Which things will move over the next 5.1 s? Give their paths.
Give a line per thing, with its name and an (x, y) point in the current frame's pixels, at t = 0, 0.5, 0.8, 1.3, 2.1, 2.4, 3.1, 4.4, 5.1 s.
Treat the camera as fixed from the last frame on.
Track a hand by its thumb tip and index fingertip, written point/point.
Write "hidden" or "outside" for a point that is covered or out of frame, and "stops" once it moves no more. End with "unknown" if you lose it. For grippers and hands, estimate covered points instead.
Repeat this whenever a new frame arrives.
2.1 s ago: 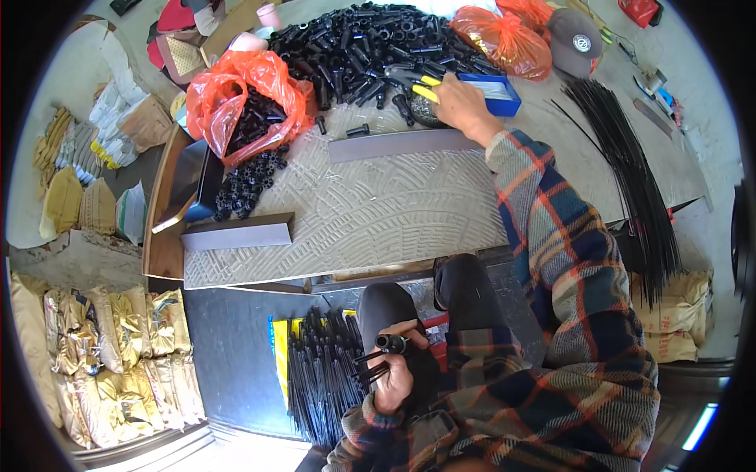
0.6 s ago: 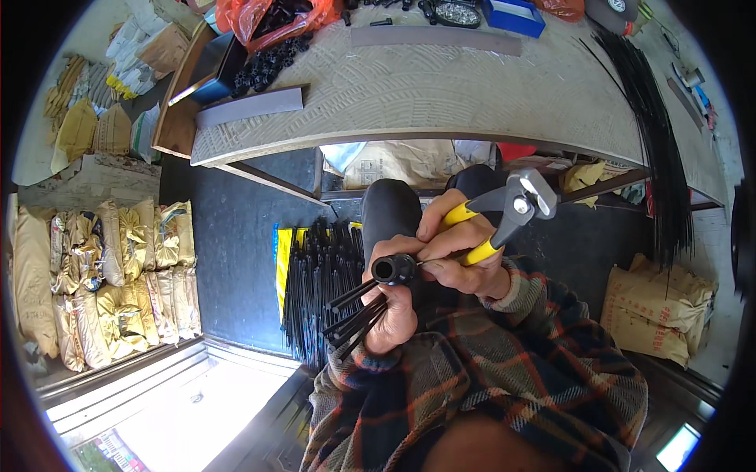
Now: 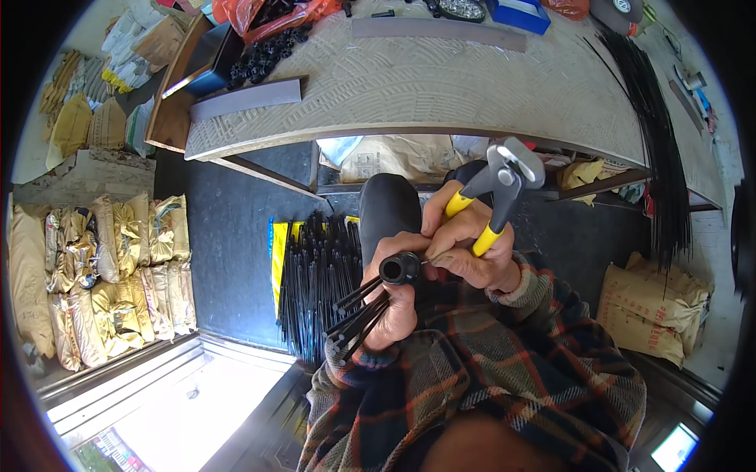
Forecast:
yellow-handled cutting pliers: (478, 216) (456, 211) (470, 221) (458, 204) (475, 233) (456, 200) (477, 80) stops
black umbrella rib assembly with runner: (380, 295) (358, 266) (351, 259) (352, 257) (361, 271) (355, 244) (553, 175) (379, 202) (457, 157)
left hand: (396, 292)/(422, 239) (376, 261)/(402, 227) (356, 259)/(395, 224) (365, 260)/(390, 216) (375, 272)/(410, 232) (367, 244)/(388, 194) (392, 192)/(409, 189) (398, 215)/(399, 195) (471, 167)/(450, 127)
right hand: (433, 266)/(431, 253) (415, 248)/(417, 236) (482, 210)/(483, 205) (482, 193)/(466, 166) (505, 253)/(489, 240) (475, 209)/(469, 184) (548, 203)/(517, 170) (296, 49)/(305, 41) (467, 120)/(455, 98)

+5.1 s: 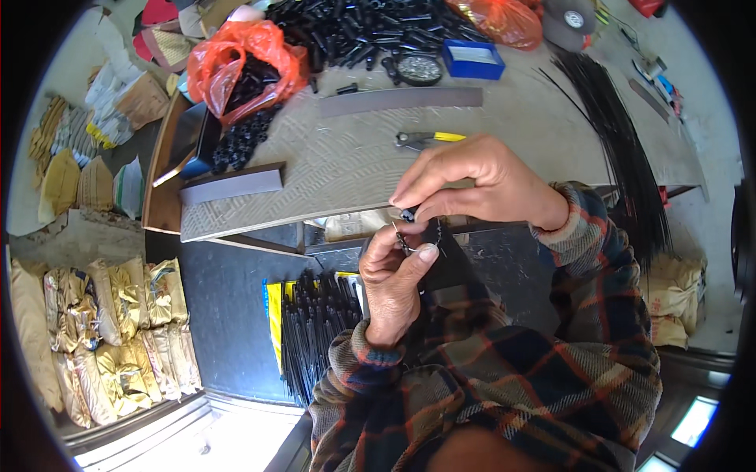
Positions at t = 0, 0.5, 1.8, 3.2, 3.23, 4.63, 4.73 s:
black umbrella rib assembly with runner: (421, 248) (466, 250) (434, 277) (401, 291) (398, 289) (391, 304) (388, 304)
black plastic notched cap: (408, 215) (471, 232) (427, 265) (387, 288) (385, 285) (387, 301) (384, 301)
left hand: (434, 254)/(412, 222) (477, 257)/(459, 226) (432, 285)/(416, 259) (388, 299)/(375, 273) (388, 295)/(372, 266) (379, 317)/(406, 277) (375, 321)/(404, 288)
right hand: (424, 221)/(412, 204) (483, 233)/(477, 222) (451, 277)/(448, 253) (400, 302)/(404, 276) (401, 299)/(404, 274) (449, 160)/(462, 143) (452, 155)/(462, 138)

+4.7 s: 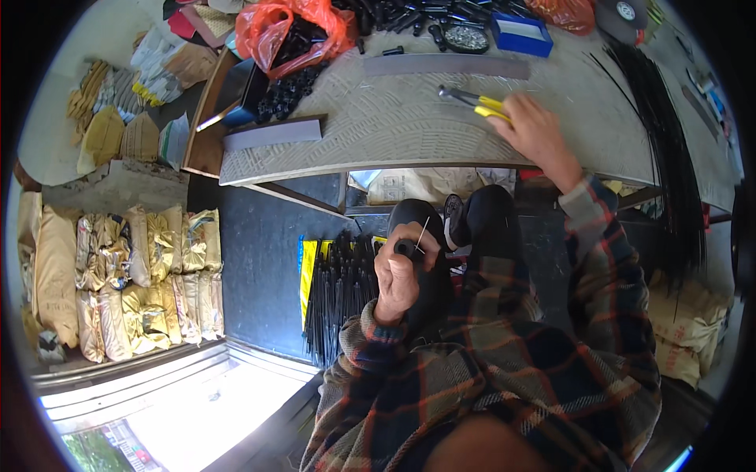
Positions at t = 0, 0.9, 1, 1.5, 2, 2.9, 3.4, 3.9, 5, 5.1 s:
yellow-handled cutting pliers: (481, 105) (471, 244) (474, 247) (497, 260) (497, 254) (481, 284) (491, 148) (449, 20) (475, 202) (477, 211)
black umbrella rib assembly with runner: (408, 253) (406, 260) (409, 261) (432, 285) (434, 277) (435, 250) (404, 229) (407, 222) (424, 252) (424, 256)
black plastic notched cap: (404, 249) (402, 257) (405, 258) (426, 283) (431, 273) (434, 244) (402, 224) (406, 219) (422, 247) (422, 251)
left hand: (389, 265)/(427, 242) (402, 267)/(419, 243) (405, 269)/(422, 243) (459, 308)/(451, 259) (464, 302)/(457, 249) (412, 246)/(463, 233) (382, 223)/(421, 210) (394, 217)/(429, 209) (401, 251)/(442, 226) (403, 258)/(442, 226)
right hand: (494, 121)/(506, 105) (486, 226)/(483, 215) (478, 235)/(482, 222) (512, 273)/(495, 236) (522, 261)/(505, 238) (506, 304)/(499, 330) (485, 178)/(475, 179) (466, 39)/(465, 31) (438, 244)/(438, 232) (438, 250)/(440, 238)

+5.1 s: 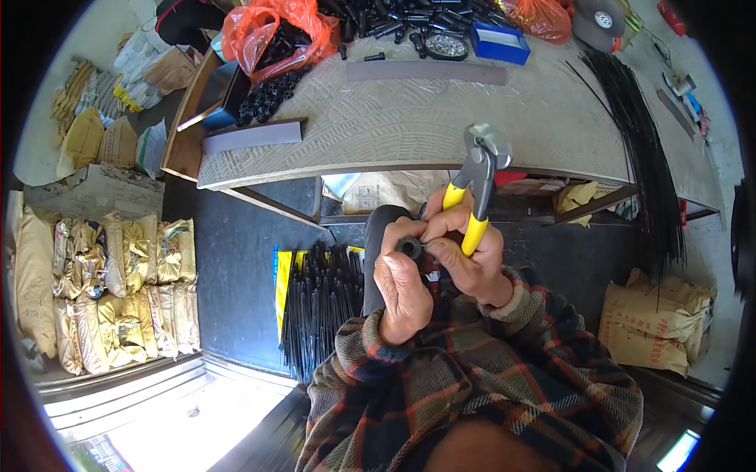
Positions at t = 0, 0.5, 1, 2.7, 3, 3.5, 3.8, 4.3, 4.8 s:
yellow-handled cutting pliers: (465, 205) (497, 237) (486, 236) (452, 239) (449, 225) (448, 230) (459, 234) (474, 239) (549, 110)
black umbrella rib assembly with runner: (411, 254) (419, 263) (420, 266) (379, 270) (381, 268) (380, 265) (391, 257) (398, 255) hidden
black plastic notched cap: (409, 249) (417, 258) (419, 262) (376, 267) (377, 265) (375, 263) (388, 253) (395, 252) hidden
left hand: (391, 255)/(427, 225) (396, 260)/(434, 242) (404, 269)/(434, 247) (350, 283)/(395, 246) (362, 277)/(394, 241) (363, 278)/(388, 234) (372, 263)/(411, 228) (388, 264)/(418, 236) (194, 324)/(174, 305)
right hand: (425, 248)/(426, 236) (439, 249)/(454, 235) (433, 263)/(437, 249) (487, 244)/(478, 229) (481, 221)/(467, 195) (491, 234)/(489, 213) (489, 249)/(473, 233) (493, 265)/(481, 252) (537, 131)/(548, 105)

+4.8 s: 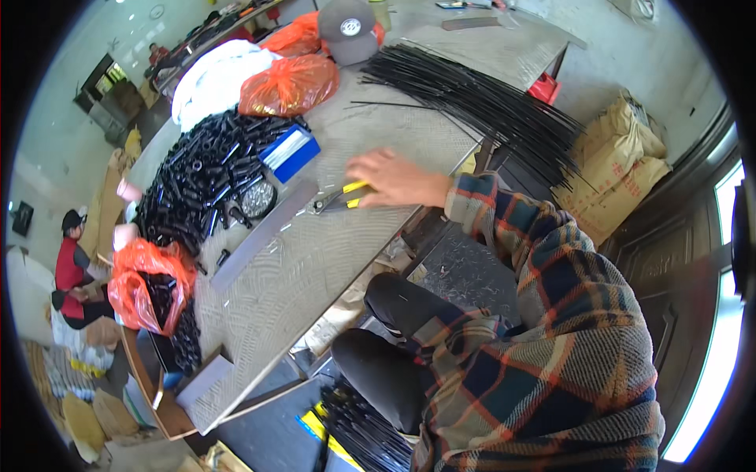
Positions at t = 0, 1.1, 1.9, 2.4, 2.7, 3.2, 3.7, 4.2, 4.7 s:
bunch of thin black umbrella ribs: hidden (443, 93) (370, 24) (224, 109) (223, 203) (243, 237) (244, 230) (193, 259) (220, 250)
left hand: outside (364, 361)/(354, 356) (367, 364)/(359, 359) (332, 188)/(311, 161) (188, 161)/(201, 167) (204, 209)/(218, 199) (207, 200)/(221, 198) (131, 258)/(153, 227) (148, 197)/(177, 180)
right hand: (367, 199)/(356, 172) (433, 99)/(443, 101) (349, 15)/outside (256, 97)/(255, 81) (297, 254)/(261, 210) (245, 230)/(243, 232) (242, 232)/(243, 231) (318, 50)/(306, 66) (318, 61)/(313, 70)

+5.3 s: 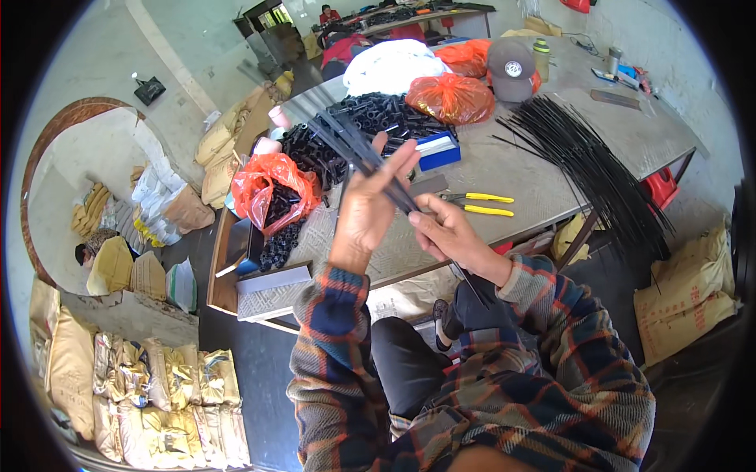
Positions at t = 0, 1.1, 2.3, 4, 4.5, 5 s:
bunch of thin black umbrella ribs: (399, 198) (383, 247) (388, 273) stops
left hand: (390, 160)/(393, 136) (364, 214)/(350, 190) (404, 299)/(392, 250) (387, 273)/(393, 241) stops
right hand: (415, 216)/(408, 214) (412, 276)/(398, 283) (406, 323)/(402, 317) (401, 188)/(396, 188) stops

